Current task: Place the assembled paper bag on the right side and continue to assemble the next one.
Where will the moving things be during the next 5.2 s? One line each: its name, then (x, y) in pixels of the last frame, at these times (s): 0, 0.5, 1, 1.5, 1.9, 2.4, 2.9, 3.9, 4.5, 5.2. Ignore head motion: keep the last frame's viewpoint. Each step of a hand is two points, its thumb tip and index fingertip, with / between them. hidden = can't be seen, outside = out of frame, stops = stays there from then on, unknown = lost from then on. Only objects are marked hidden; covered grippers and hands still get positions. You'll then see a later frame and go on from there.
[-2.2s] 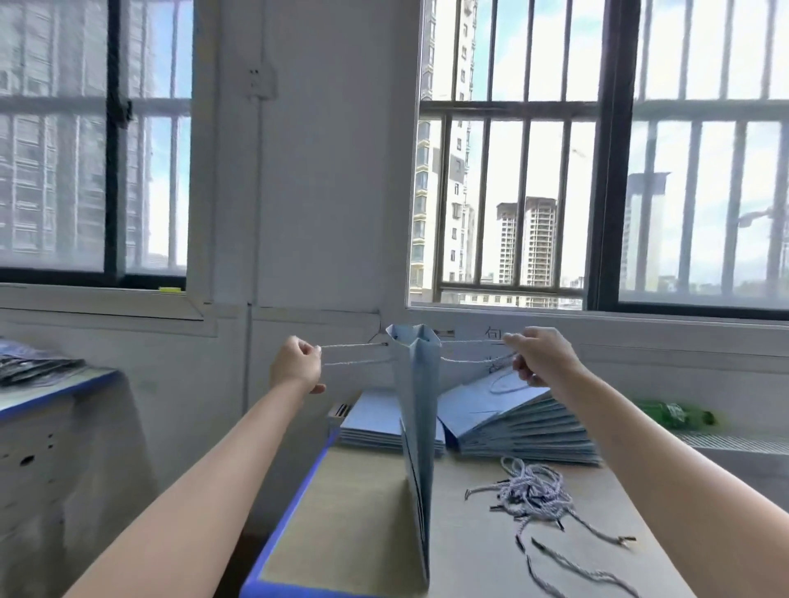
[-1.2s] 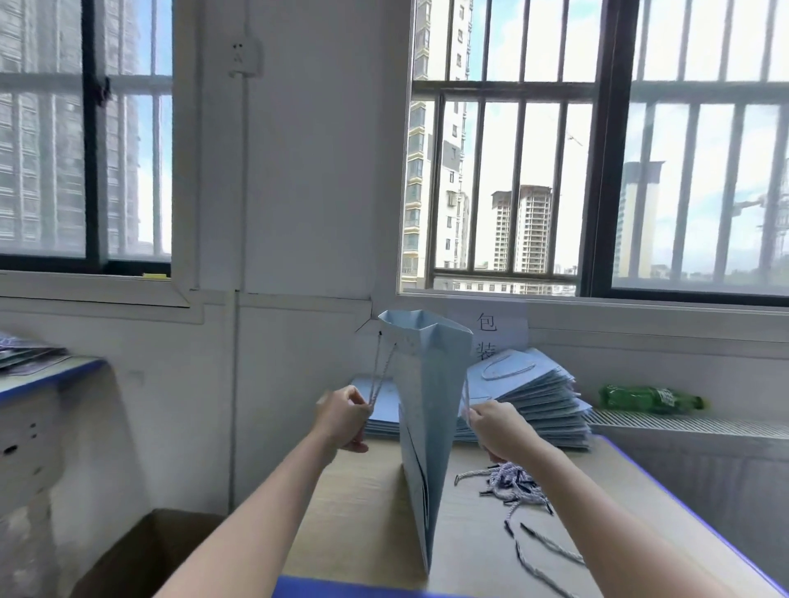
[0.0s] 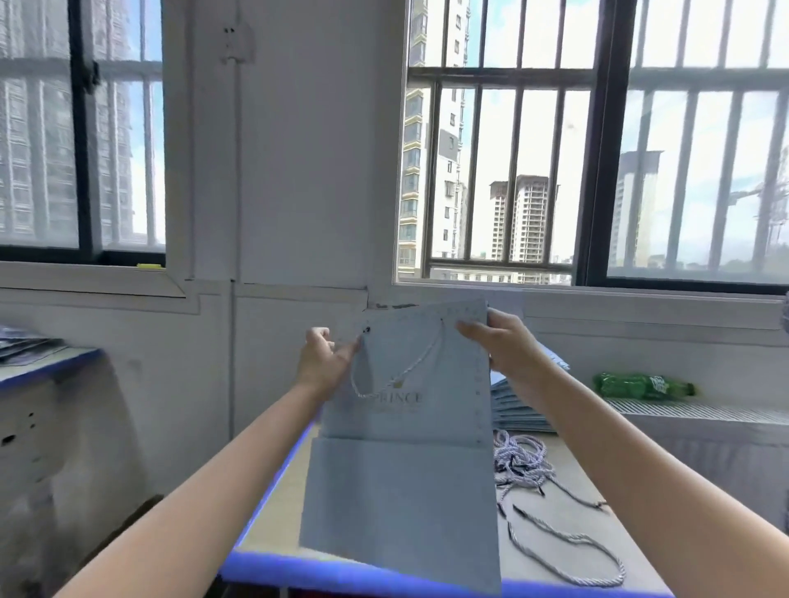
light blue paper bag with rope handles: (407, 444) (400, 536) (405, 548) (405, 555) (399, 550) (460, 372) (475, 372) stops
light blue paper bag with punched holes: (365, 389) (365, 389) (365, 389) (365, 389) (365, 389) (365, 389) (365, 389) (379, 371) (407, 412) (418, 411)
twisted rope handle with black tips: (579, 549) (579, 549) (579, 549) (579, 549) (579, 549) (579, 549) (579, 549) (579, 549) (524, 437) (497, 423)
left hand: (356, 336)/(331, 335) (355, 448)/(324, 432) (385, 440)/(369, 426) (400, 456)/(394, 432) (398, 467)/(397, 435) (432, 376)/(423, 360) (404, 413)/(388, 393) (423, 452)/(409, 416) (392, 502)/(434, 486) (441, 483)/(434, 459)
right hand: (455, 322)/(447, 324) (469, 446)/(472, 461) (407, 446)/(406, 432) (401, 458)/(394, 436) (418, 459)/(419, 439) (477, 340)/(467, 314) (443, 426)/(429, 404) (461, 445)/(456, 444) (482, 486)/(486, 485) (494, 434)/(494, 438)

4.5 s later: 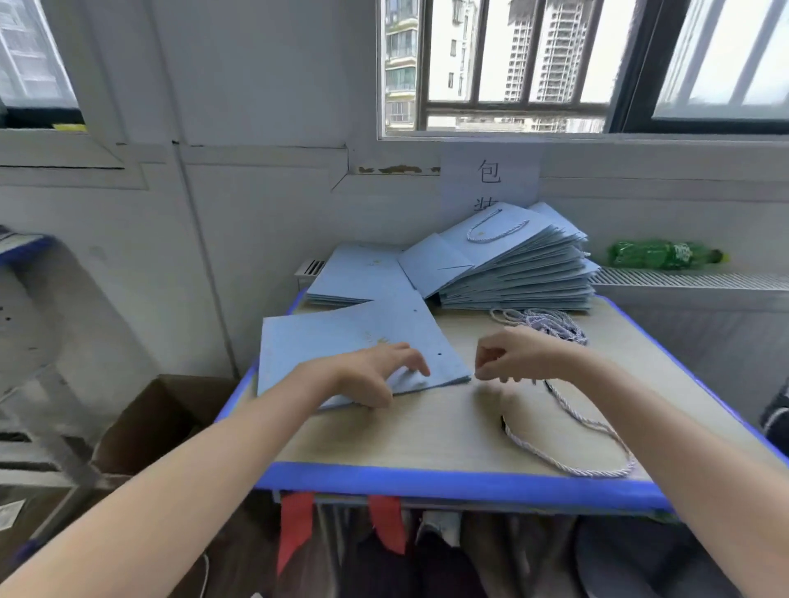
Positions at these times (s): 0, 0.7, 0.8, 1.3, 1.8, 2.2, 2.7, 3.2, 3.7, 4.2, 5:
light blue paper bag with punched holes: (351, 348) (348, 352) (349, 349) (342, 352) (340, 350) (338, 352) (335, 350) (338, 350) (335, 348) (330, 352) (334, 371)
twisted rope handle with black tips: (586, 444) (512, 379) (498, 370) (484, 377) (407, 373) (470, 385) (449, 379) (394, 355) (410, 356) stops
left hand: (376, 394)/(424, 374) (432, 371)/(426, 344) (428, 363)/(423, 342) (448, 390)/(406, 362) (421, 381)/(403, 355) (419, 377)/(404, 348) (403, 365)/(391, 364) (395, 359)/(388, 364) (400, 365)/(399, 344) (398, 349)/(396, 332) (429, 386)/(414, 351)
right hand: (477, 375)/(481, 374) (494, 316)/(494, 321) (480, 314)/(476, 315) (427, 341)/(421, 345) (392, 362)/(391, 370) (399, 365)/(396, 368) (406, 349)/(384, 354) (385, 366)/(394, 385) (447, 322)/(455, 333) (433, 345)/(427, 335) (413, 351)/(414, 349)

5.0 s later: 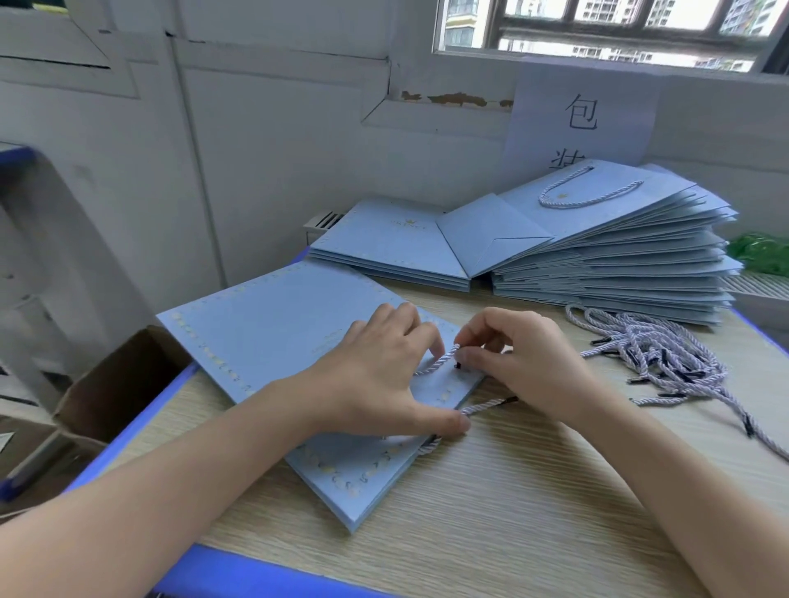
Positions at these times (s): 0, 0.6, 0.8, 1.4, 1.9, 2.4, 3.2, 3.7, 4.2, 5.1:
light blue paper bag with punched holes: (327, 370) (329, 368) (325, 370) (328, 347) (326, 345) (332, 338) (359, 333) (433, 235) (353, 370) (331, 344)
twisted rope handle with black tips: (444, 366) (447, 361) (436, 368) (445, 408) (441, 407) (433, 394) (486, 422) stops
left hand: (473, 416)/(452, 353) (465, 422)/(450, 353) (458, 403)/(447, 346) (426, 347)/(419, 358) (430, 347)/(423, 360) (431, 318)/(418, 339) (426, 449)/(459, 357) (441, 280)/(443, 257) (466, 384)/(458, 342) (463, 412)/(440, 365)
right hand: (451, 353)/(455, 353) (462, 346)/(439, 352) (485, 349)/(435, 356) (497, 347)/(427, 323) (489, 346)/(426, 327) (455, 324)/(457, 319) (516, 332)/(484, 318) (527, 255)/(525, 264) (533, 310)/(526, 331) (449, 346)/(434, 360)

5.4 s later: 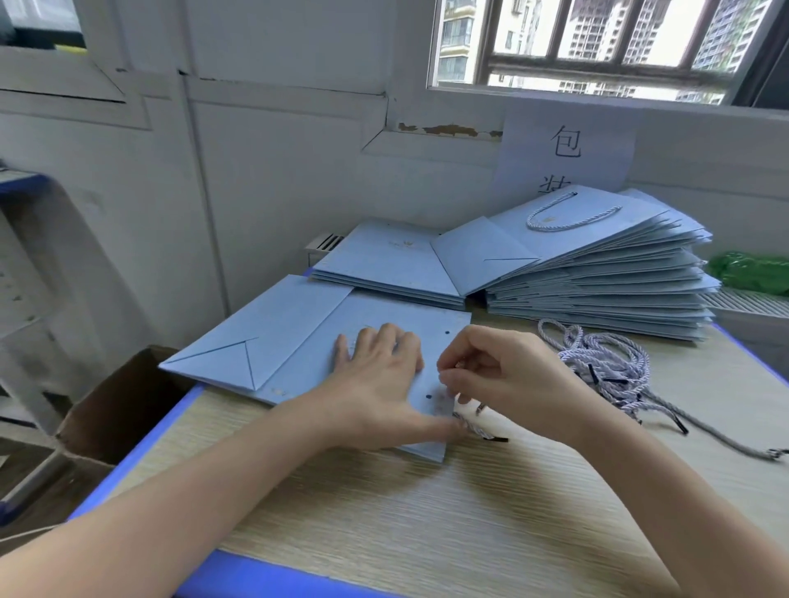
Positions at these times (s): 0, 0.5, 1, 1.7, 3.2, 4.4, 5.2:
light blue paper bag with punched holes: (330, 360) (331, 360) (333, 359) (328, 351) (320, 349) (320, 367) (337, 386)
twisted rope handle with black tips: (475, 404) (442, 390) (428, 396) (476, 405) (450, 358) (457, 380) (465, 402)
left hand: (471, 428)/(421, 374) (473, 427)/(421, 377) (458, 419)/(414, 382) (444, 389)/(409, 390) (389, 352)/(411, 342) (442, 390)/(424, 355) (473, 422)/(459, 384)
right hand: (450, 376)/(443, 372) (433, 374)/(429, 383) (426, 387)/(409, 387) (447, 354)/(421, 372) (518, 365)/(503, 357) (503, 358)/(480, 350) (450, 357)/(451, 360)

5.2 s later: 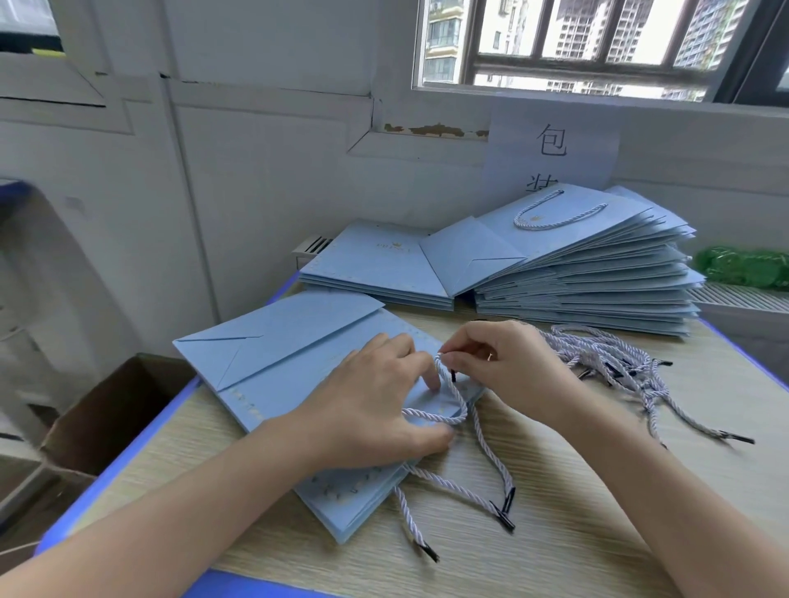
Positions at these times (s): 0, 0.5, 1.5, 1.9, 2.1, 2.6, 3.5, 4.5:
light blue paper bag with punched holes: (323, 392) (324, 391) (321, 366) (317, 352) (313, 355) (303, 353) (448, 216) (361, 259)
twisted rope handle with black tips: (411, 520) (411, 520) (411, 520) (411, 520) (411, 520) (397, 451) outside (505, 210)
twisted rope handle with black tips: (454, 404) (455, 401) (424, 332) (427, 337) (415, 357) (419, 356) (280, 46) (236, 161)
left hand: (461, 425)/(447, 386) (454, 414)/(436, 391) (433, 352)/(404, 382) (412, 351)/(398, 361) (416, 366)/(403, 374) (420, 363)/(404, 372) (209, 53)/(186, 72) (193, 233)/(186, 240)
right hand: (438, 359)/(438, 362) (444, 361)/(444, 361) (445, 355)/(451, 357) (514, 323)/(528, 335) (450, 362)/(458, 365) (421, 371)/(429, 369) (623, 58)/(626, 83) (520, 287)/(520, 342)

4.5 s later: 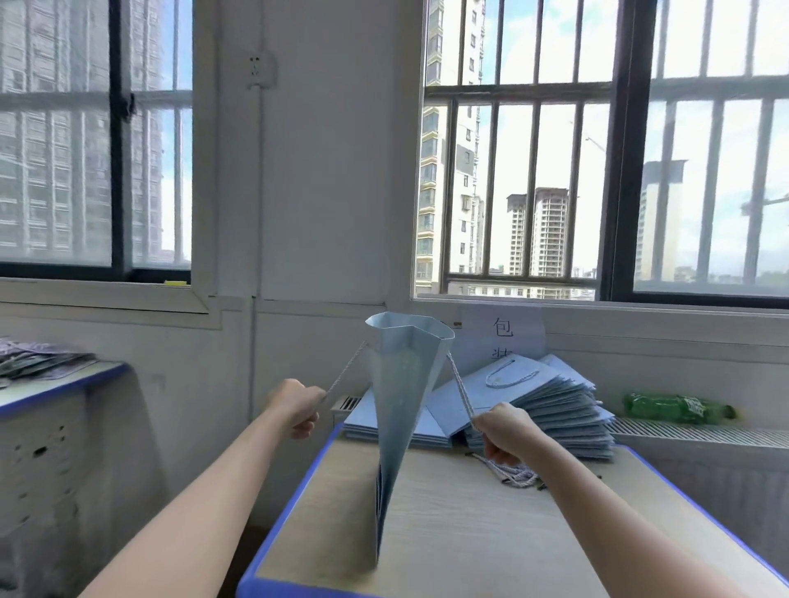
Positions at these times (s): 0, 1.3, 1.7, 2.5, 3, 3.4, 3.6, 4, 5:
light blue paper bag with punched holes: (401, 413) (453, 557) (446, 567) (443, 556) (445, 558) (436, 543) (417, 503) (427, 421) (484, 387)
twisted rope handle with black tips: (345, 370) (448, 512) (448, 512) (448, 512) (448, 512) (435, 512) (423, 474) (423, 385) (490, 378)
left hand: (312, 403)/(313, 407) (397, 474)/(402, 475) (430, 468)/(424, 448) (419, 459)/(401, 439) (429, 469)/(415, 441) (419, 468)/(405, 447) (408, 439)/(390, 412) (402, 431)/(395, 419) (410, 436)/(401, 412)
right hand: (481, 424)/(483, 452) (496, 478)/(509, 493) (434, 468)/(429, 450) (447, 460)/(443, 440) (452, 465)/(447, 442) (450, 475)/(451, 454) (445, 426)/(447, 410) (440, 419)/(414, 408) (450, 423)/(447, 410)

